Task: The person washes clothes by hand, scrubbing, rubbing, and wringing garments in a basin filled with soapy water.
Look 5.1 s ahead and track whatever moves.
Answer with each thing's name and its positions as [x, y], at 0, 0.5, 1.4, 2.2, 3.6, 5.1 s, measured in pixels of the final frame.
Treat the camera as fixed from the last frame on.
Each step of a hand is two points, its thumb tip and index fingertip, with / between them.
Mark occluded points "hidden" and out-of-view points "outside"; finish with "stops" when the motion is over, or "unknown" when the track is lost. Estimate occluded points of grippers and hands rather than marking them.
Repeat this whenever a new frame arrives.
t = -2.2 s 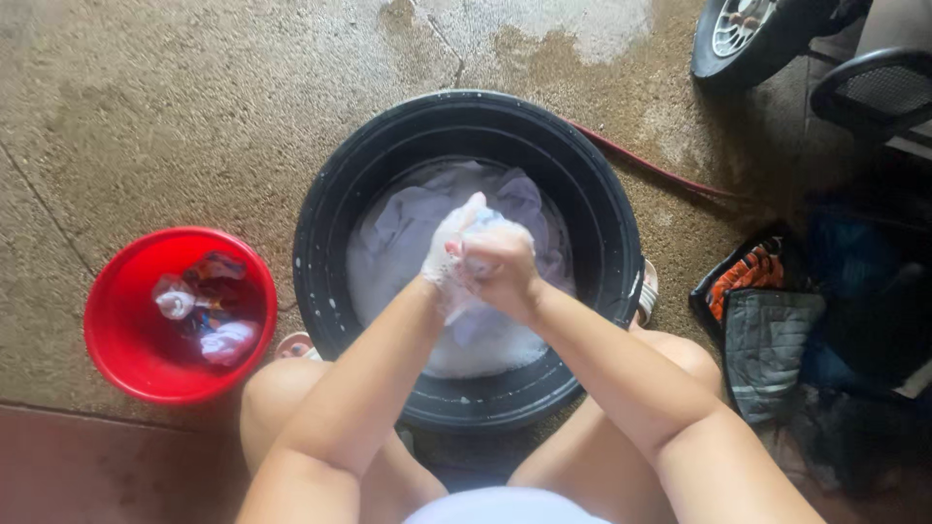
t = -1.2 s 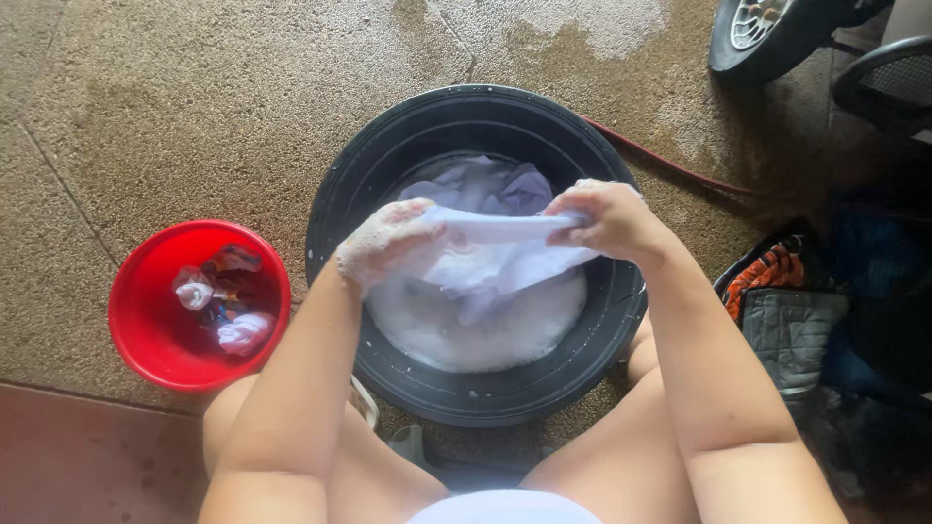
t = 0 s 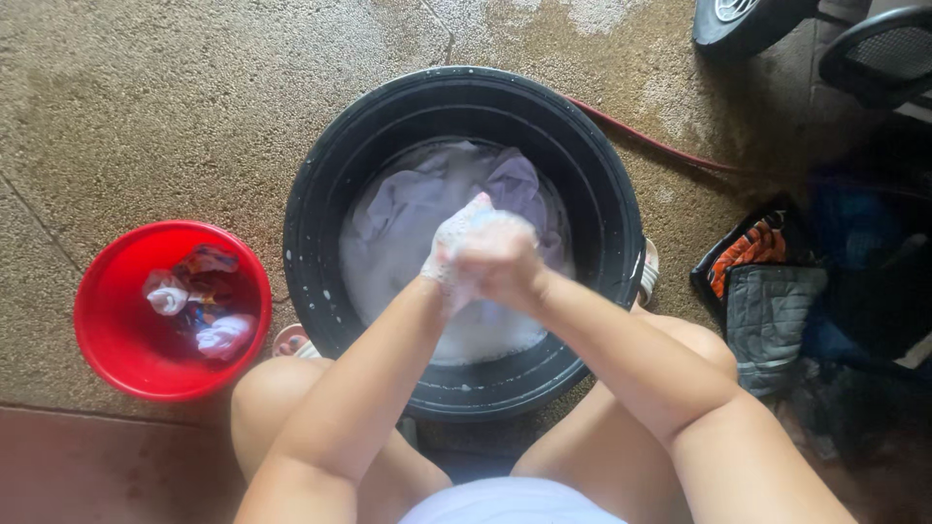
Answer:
white wet garment: [478, 255] [485, 248] [504, 215] [555, 250] [476, 310] [474, 260]
left hand: [481, 199]/[497, 218] [488, 191]/[472, 205] [463, 157]/[472, 148] [494, 264]/[494, 269] [445, 282]/[437, 283] [436, 261]/[436, 261]
right hand: [468, 247]/[474, 246] [511, 200]/[514, 190] [537, 171]/[549, 164] [619, 199]/[612, 218] [491, 256]/[495, 253] [507, 232]/[503, 216]

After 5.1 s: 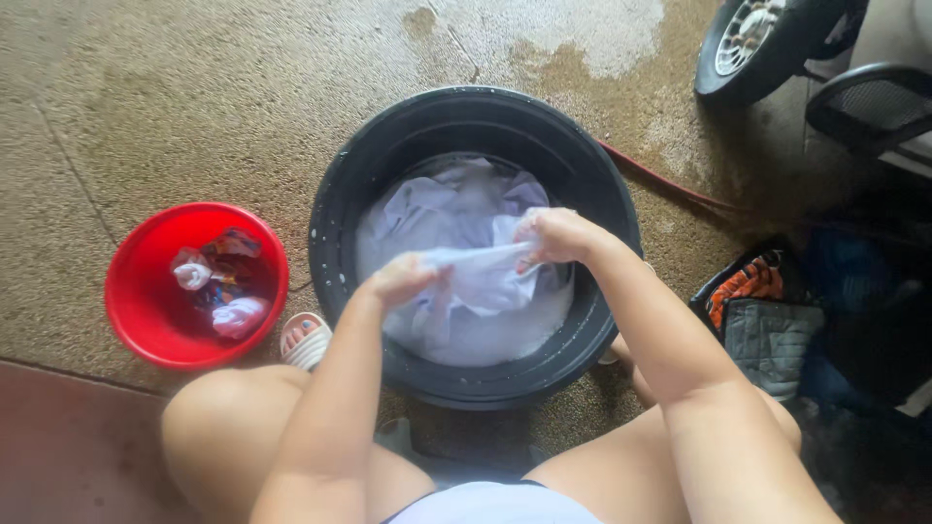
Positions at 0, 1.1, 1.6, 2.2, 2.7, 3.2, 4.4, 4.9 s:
white wet garment: [484, 277] [482, 260] [495, 252] [492, 253] [496, 226] [500, 232] [494, 240] [510, 242]
left hand: [447, 274]/[447, 276] [480, 206]/[495, 213] [499, 205]/[506, 211] [514, 217]/[517, 212] [464, 165]/[493, 167] [450, 133]/[463, 148] [509, 180]/[520, 191] [494, 293]/[494, 286]
right hand: [516, 252]/[514, 237] [467, 229]/[469, 222] [474, 208]/[475, 207] [489, 194]/[494, 193] [527, 172]/[518, 163] [540, 228]/[533, 204] [468, 191]/[478, 209] [520, 161]/[521, 139]

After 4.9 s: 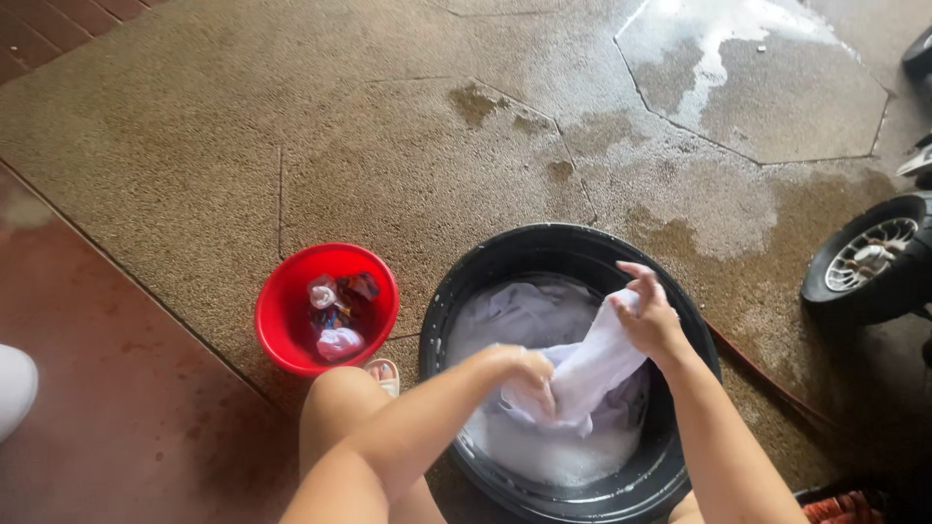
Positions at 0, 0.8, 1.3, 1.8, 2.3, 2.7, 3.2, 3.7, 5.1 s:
white wet garment: [585, 371] [558, 354] [558, 355] [586, 348] [561, 352] [552, 338] [547, 345] [558, 346] [578, 321]
left hand: [558, 414]/[557, 407] [573, 311]/[586, 332] [571, 313]/[583, 341] [577, 315]/[581, 351] [540, 342]/[541, 348] [558, 308]/[578, 324] [565, 313]/[572, 332] [576, 313]/[578, 330] [546, 264]/[573, 288]
right hand: [616, 303]/[623, 284] [560, 307]/[552, 319] [573, 306]/[570, 311] [618, 290]/[613, 303] [616, 367]/[617, 346] [539, 319]/[550, 310] [544, 338]/[550, 324] [561, 317]/[561, 310] [656, 312]/[638, 287]

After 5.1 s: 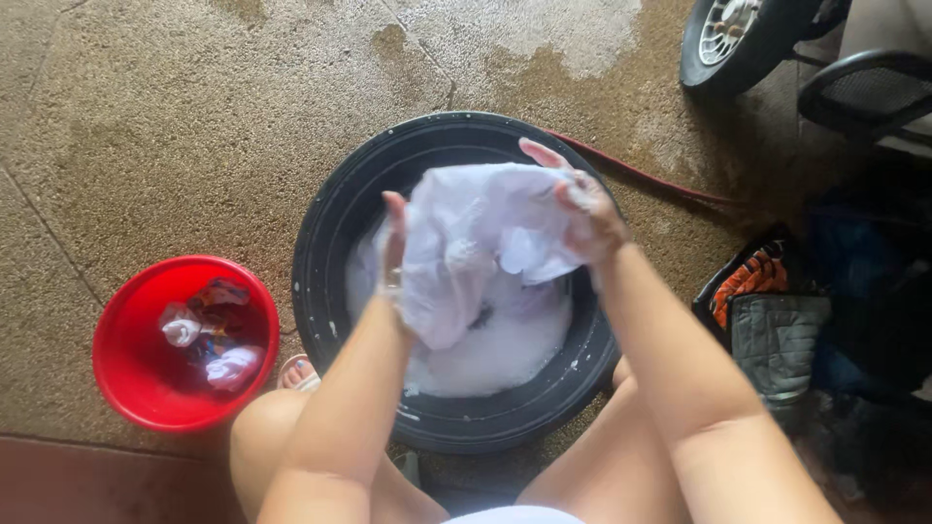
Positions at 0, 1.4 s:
white wet garment: [478, 240] [482, 276]
left hand: [418, 191]/[461, 201] [456, 299]/[488, 279]
right hand: [550, 202]/[524, 176] [508, 233]/[504, 193]

